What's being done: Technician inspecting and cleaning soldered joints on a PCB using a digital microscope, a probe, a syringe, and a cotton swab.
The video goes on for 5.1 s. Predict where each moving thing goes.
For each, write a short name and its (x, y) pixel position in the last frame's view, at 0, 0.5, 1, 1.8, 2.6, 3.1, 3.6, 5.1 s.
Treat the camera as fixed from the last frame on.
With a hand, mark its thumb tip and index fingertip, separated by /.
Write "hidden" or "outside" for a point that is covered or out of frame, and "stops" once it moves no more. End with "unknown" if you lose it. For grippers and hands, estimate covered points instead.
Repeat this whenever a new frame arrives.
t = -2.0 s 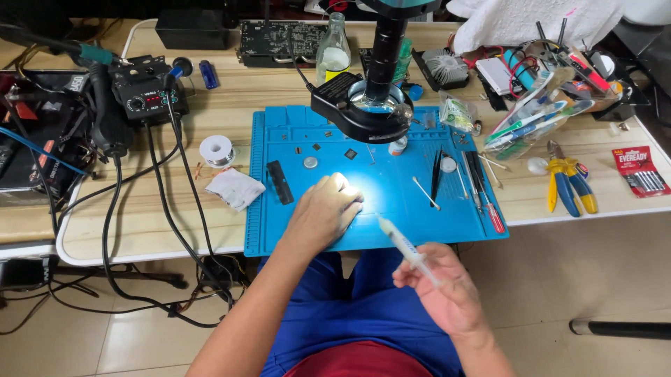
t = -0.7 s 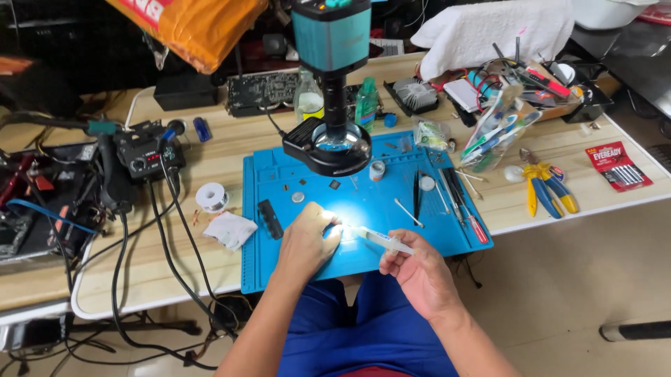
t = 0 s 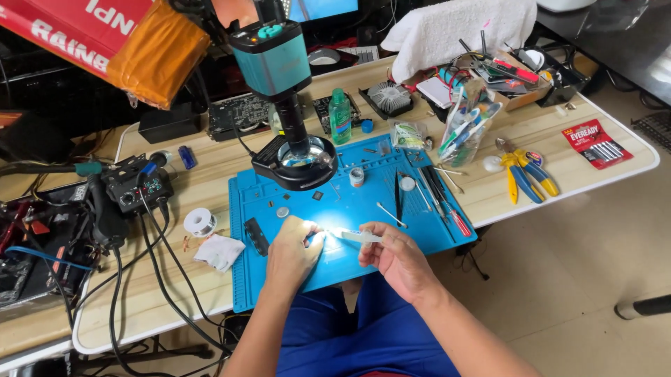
translucent flux syringe: (361, 237) (358, 238) (359, 237) (358, 240) (358, 240) (354, 241) (353, 242) (468, 230)
left hand: (323, 236)/(320, 234) (324, 234)/(321, 230) (325, 234)/(322, 230) (325, 233)/(322, 230) (324, 232)/(322, 228) (324, 236)/(318, 225) (324, 235)/(315, 226) (310, 227)/(316, 232)
right hand: (386, 235)/(363, 227) (383, 238)/(363, 229) (382, 240)/(363, 230) (381, 242)/(362, 231) (384, 243)/(364, 231) (379, 243)/(360, 232) (379, 243)/(359, 231) (476, 261)/(473, 231)

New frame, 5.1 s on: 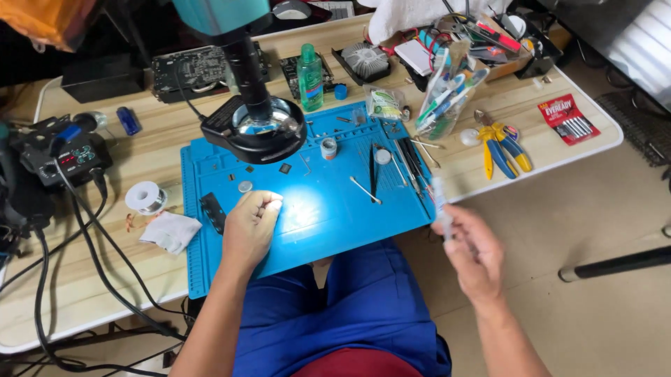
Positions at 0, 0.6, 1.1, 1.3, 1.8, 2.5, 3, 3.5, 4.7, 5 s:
translucent flux syringe: (441, 207) (455, 156) stops
black tweezers: (373, 171) (373, 171) (370, 156) (370, 151) (349, 195) (342, 347) (306, 341) (319, 341) (291, 349) (251, 271)
left hand: (274, 204)/(280, 210) (292, 275)/(303, 286) (340, 312)/(335, 294) (341, 309)/(332, 298) (339, 306)/(333, 273) (341, 350)/(345, 340) (303, 351)/(322, 345) outside (308, 352)/(310, 353) (269, 276)/(275, 260)
right hand: (449, 241)/(448, 209) (454, 181)/(459, 165) (369, 173)/(385, 183) (372, 166)/(381, 175) (357, 206)/(348, 202) (344, 342)/(345, 344) (349, 343)/(359, 359) (334, 357)/(350, 370) (331, 352)/(333, 351) (344, 339)/(321, 338)

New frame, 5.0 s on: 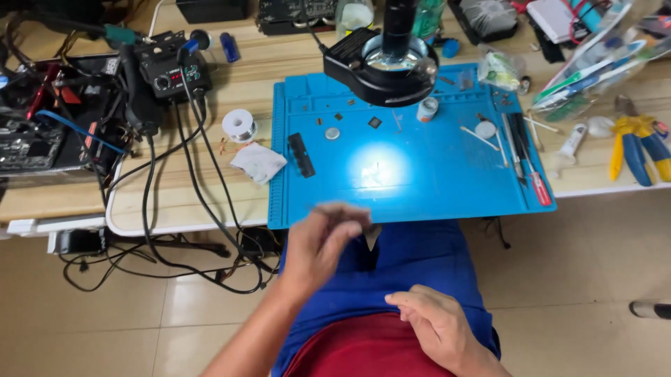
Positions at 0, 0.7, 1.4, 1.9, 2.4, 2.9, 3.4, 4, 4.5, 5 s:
black tweezers: (341, 216) (351, 144) stops
left hand: (357, 224)/(364, 211) (367, 156)/(363, 143) stops
right hand: (411, 304)/(389, 297) (419, 284)/(411, 283) (405, 175)/(403, 175) (399, 168)/(382, 155) (404, 172)/(380, 162) (404, 174)/(380, 165) (408, 176)/(386, 159) (410, 176)/(382, 168) (408, 176)/(381, 165) (410, 176)/(385, 158)

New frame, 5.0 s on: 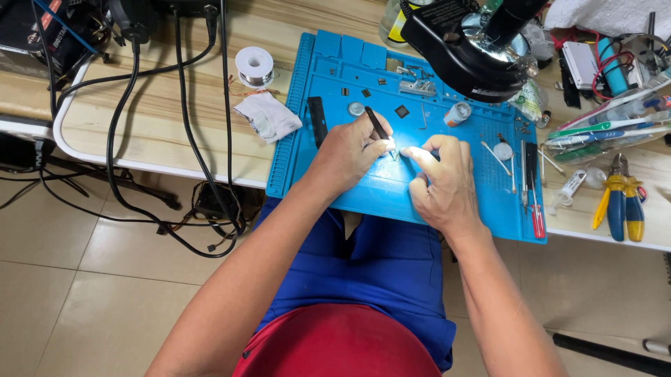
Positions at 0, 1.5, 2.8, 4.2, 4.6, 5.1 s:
right hand: (425, 178)/(406, 152) (423, 180)/(402, 162) (422, 178)/(410, 148) (416, 180)/(407, 166) (417, 177)/(409, 163) (420, 177)/(410, 161)

